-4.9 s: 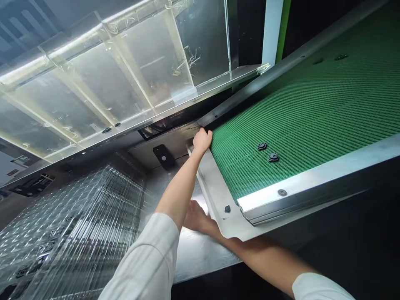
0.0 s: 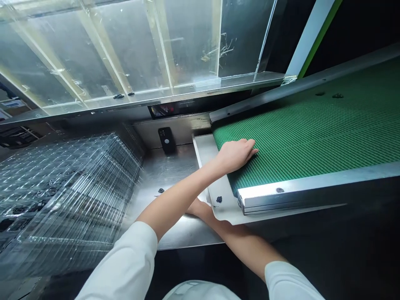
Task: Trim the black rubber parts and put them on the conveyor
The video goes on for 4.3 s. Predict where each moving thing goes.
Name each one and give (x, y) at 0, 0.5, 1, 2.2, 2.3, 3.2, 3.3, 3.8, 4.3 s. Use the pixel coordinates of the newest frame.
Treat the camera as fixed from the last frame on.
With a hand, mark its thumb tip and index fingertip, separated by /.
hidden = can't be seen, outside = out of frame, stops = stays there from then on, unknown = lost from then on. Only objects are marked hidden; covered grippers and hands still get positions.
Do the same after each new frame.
black rubber part: hidden hidden (176, 166) (167, 184) (168, 184) (168, 185) (168, 185) (169, 187) (168, 183)
left hand: (258, 149)/(249, 151) (252, 156)/(252, 157) (174, 160)/(180, 164) (165, 176)/(171, 180) (166, 177)/(170, 180) (167, 179)/(170, 182) (167, 179)/(170, 181) (167, 181)/(173, 179) (166, 183)/(171, 178)

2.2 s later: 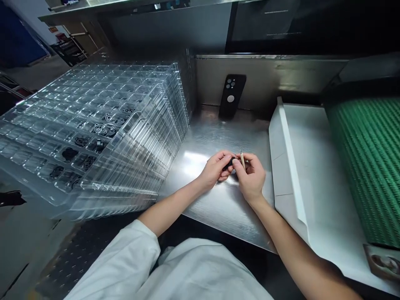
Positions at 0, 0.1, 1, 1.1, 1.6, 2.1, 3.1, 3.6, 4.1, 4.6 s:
small trimming knife: (242, 159) (242, 159) (239, 159) (239, 158) (246, 159) (242, 156) (232, 161) stops
black rubber part: (229, 163) (230, 164) (230, 165) (229, 165) (232, 169) (231, 163) (222, 151) stops
left hand: (235, 155)/(235, 159) (235, 156)/(234, 159) (233, 158)/(232, 161) (234, 159)/(233, 160) (237, 163)/(238, 159) (232, 163)/(235, 156) (223, 152)/(224, 147) stops
right hand: (234, 160)/(236, 158) (235, 160)/(236, 157) (233, 160)/(232, 158) (234, 160)/(233, 157) (236, 161)/(235, 156) (233, 162)/(231, 153) (231, 161)/(230, 165) stops

